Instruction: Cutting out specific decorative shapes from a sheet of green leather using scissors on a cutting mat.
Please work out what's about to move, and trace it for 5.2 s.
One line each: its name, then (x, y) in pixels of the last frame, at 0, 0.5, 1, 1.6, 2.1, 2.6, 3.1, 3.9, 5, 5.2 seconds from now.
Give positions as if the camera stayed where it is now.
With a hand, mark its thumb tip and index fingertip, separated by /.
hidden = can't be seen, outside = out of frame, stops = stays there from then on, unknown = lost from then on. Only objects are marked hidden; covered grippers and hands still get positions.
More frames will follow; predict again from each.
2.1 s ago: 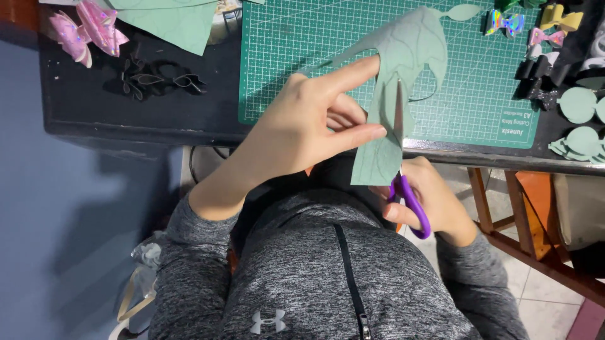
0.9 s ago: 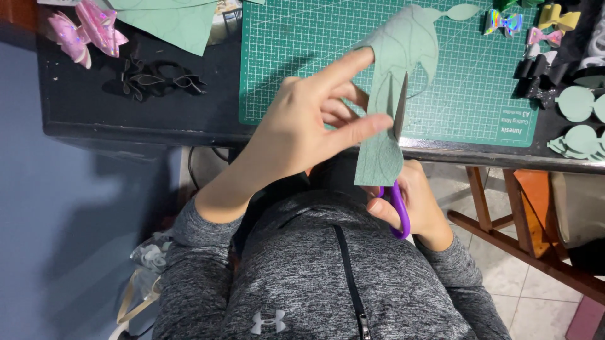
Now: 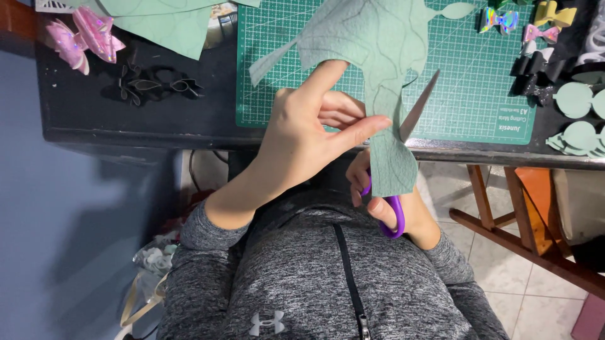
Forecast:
purple-handled scissors: (393, 161) (395, 164) (398, 163) (399, 159) (399, 159) (400, 159) (400, 155) (405, 157) stops
green leather sheet with traced outlines: (378, 47) (376, 45) (382, 45) (389, 43) (396, 44) (400, 44) (407, 47) (413, 51) (417, 59) (413, 56)
left hand: (381, 127)/(357, 67) (379, 124)/(355, 61) (384, 124)/(360, 85) (382, 124)/(364, 74) (381, 129)/(365, 72) (379, 132)/(365, 78) (381, 130)/(369, 70) (380, 125)/(373, 76) (380, 121)/(379, 72) (380, 121)/(374, 75)
right hand: (374, 208)/(368, 185) (372, 205)/(368, 191) (383, 207)/(365, 182) (382, 207)/(376, 195) (387, 208)/(379, 193) (385, 215)/(395, 199) (393, 212)/(389, 185) (391, 212)/(409, 191) (393, 209)/(418, 187) (389, 209)/(406, 189)

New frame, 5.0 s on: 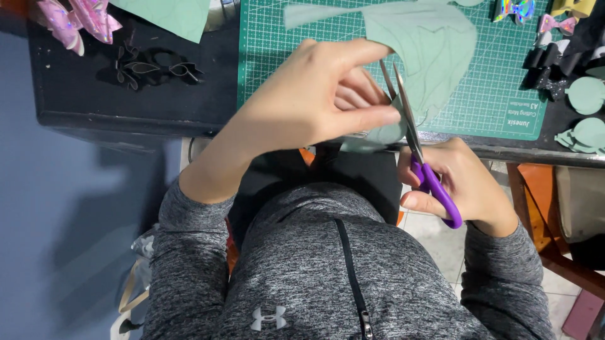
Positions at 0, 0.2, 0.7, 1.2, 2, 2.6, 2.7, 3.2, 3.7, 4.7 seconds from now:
purple-handled scissors: (417, 153) (413, 151) (405, 147) (407, 145) (424, 146) (426, 145) (427, 143) (415, 140) (432, 96) (465, 88)
green leather sheet with traced outlines: (430, 52) (426, 48) (425, 49) (430, 48) (452, 75) (431, 105) (425, 105) (407, 101) (354, 37) (354, 37)
green leather bow-shaped cutout: hidden hidden hidden hidden hidden hidden hidden (364, 101) (376, 87) (404, 52)
left hand: (388, 116)/(389, 65) (389, 116)/(384, 68) (394, 119)/(390, 66) (398, 124)/(393, 67) (388, 112)/(413, 40) (385, 93)/(418, 3) (384, 87)/(391, 20) (375, 79)/(373, 30) (354, 89)/(388, 28) (396, 73)/(389, 67)
right hand: (398, 207)/(424, 185) (394, 207)/(412, 186) (382, 201)/(389, 185) (381, 194)/(390, 184) (410, 201)/(435, 177) (412, 202)/(440, 178) (411, 199)/(439, 177) (400, 187)/(422, 176) (387, 132)/(393, 122) (419, 96)/(421, 101)

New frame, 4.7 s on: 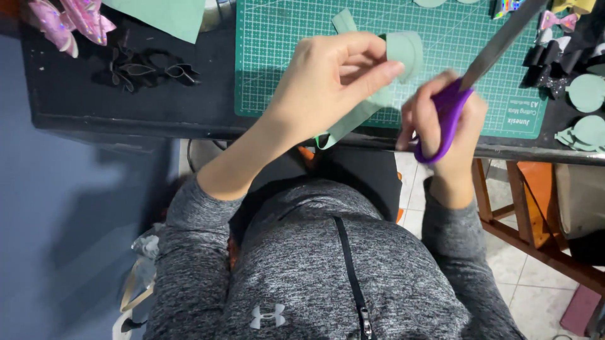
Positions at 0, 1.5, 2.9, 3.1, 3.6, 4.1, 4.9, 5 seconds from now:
purple-handled scissors: (463, 87) (413, 132) (414, 139) (415, 139) (417, 134) stops
green leather bow-shaped cutout: (403, 52) (429, 46) (427, 58) (428, 56) (432, 53) (430, 56) (434, 61) (437, 61)
left hand: (394, 72)/(387, 66) (410, 84)/(403, 77) (417, 98)/(411, 96) (420, 99)/(411, 92) (425, 95)/(415, 31) (420, 98)/(410, 45) (409, 98)/(415, 9) (408, 100)/(414, 11)
right hand: (417, 95)/(419, 100) (376, 180)/(392, 162) (385, 182)/(387, 168) (384, 182)/(388, 170) (387, 183)/(389, 162) (388, 182)/(395, 172) (394, 187)/(398, 168) (396, 185)/(401, 170)

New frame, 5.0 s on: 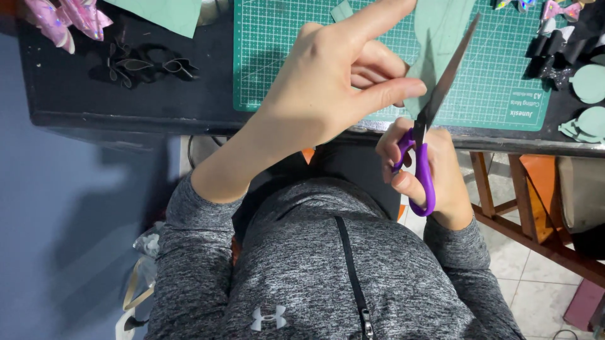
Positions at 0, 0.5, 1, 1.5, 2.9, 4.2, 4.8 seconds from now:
purple-handled scissors: (420, 130) (419, 132) (420, 131) (423, 135) (423, 136) (407, 130) (408, 128)
green leather bow-shaped cutout: (436, 49) (429, 52) (430, 58) (427, 63) (426, 74) stops
left hand: (406, 91)/outside (400, 93)/outside (402, 91)/(416, 2) (397, 91)/(416, 2) (392, 95)/(440, 6) (406, 97)/(404, 90) (409, 78)/(401, 71)
right hand: (395, 180)/(400, 164) (389, 187)/(407, 172) (396, 189)/(400, 162) (399, 194)/(417, 173) (399, 194)/(426, 173) (374, 180)/(385, 161) (371, 177)/(388, 162)

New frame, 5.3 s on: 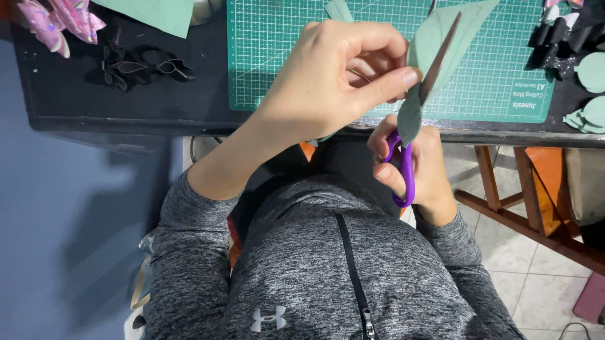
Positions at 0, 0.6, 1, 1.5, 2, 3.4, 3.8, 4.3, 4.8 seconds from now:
purple-handled scissors: (409, 123) (411, 122) (409, 124) (410, 125) (416, 124) (414, 127) (415, 129) (415, 124) (422, 129)
green leather bow-shaped cutout: (425, 66) (427, 67) (425, 74) (423, 76) (420, 82) (410, 91) (407, 93) (405, 101) (404, 106)
left hand: (412, 75)/(404, 71) (417, 74)/(408, 70) (417, 86)/(411, 82) (417, 83)/(408, 84) (416, 87)/(408, 85) (410, 85)/(399, 86) (408, 87)/(399, 86) (412, 83)/(407, 82) (411, 88)/(405, 88)
right hand: (373, 173)/(388, 157) (376, 171)/(387, 159) (383, 177)/(372, 127) (384, 176)/(384, 159) (394, 174)/(385, 152) (393, 175)/(394, 166) (392, 177)/(400, 171) (395, 180)/(396, 163) (396, 184)/(415, 171)

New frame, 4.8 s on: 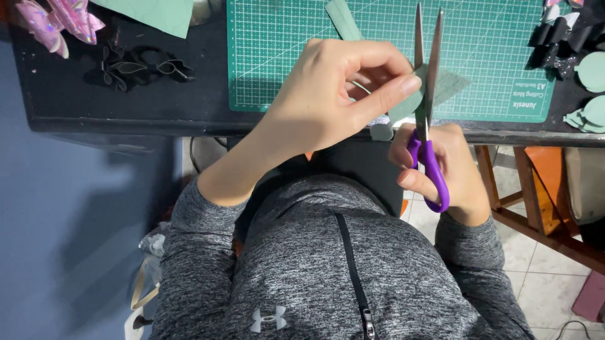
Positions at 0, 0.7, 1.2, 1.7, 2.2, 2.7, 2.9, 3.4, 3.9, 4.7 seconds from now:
purple-handled scissors: (423, 127) (427, 123) (421, 121) (388, 107) (481, 105) (513, 135) (508, 132) (502, 86) (478, 64) (514, 92)
green leather sheet with traced outlines: (344, 23) (344, 23) (344, 23) (344, 23) (344, 23) (344, 23) (344, 23) (397, 76) (390, 83) (430, 77)
green leather bow-shaped cutout: (405, 104) (405, 109) (411, 106) (378, 89) outside outside outside outside outside hidden
left hand: (412, 85)/(405, 86) (415, 88)/(412, 87) (410, 89)/(411, 89) (380, 71)/(383, 73) outside outside (381, 47)/(389, 8) (418, 16)/(398, 12) (398, 88)/(397, 81) (415, 87)/(428, 76)
right hand: (396, 182)/(415, 170) (406, 183)/(419, 163) (398, 174)/(404, 159) (366, 136)/(372, 141) (454, 125)/(442, 133) (492, 152)/(471, 157) (483, 147)/(465, 155) (444, 103)/(447, 90) (426, 98)/(432, 94) (436, 97)/(461, 101)

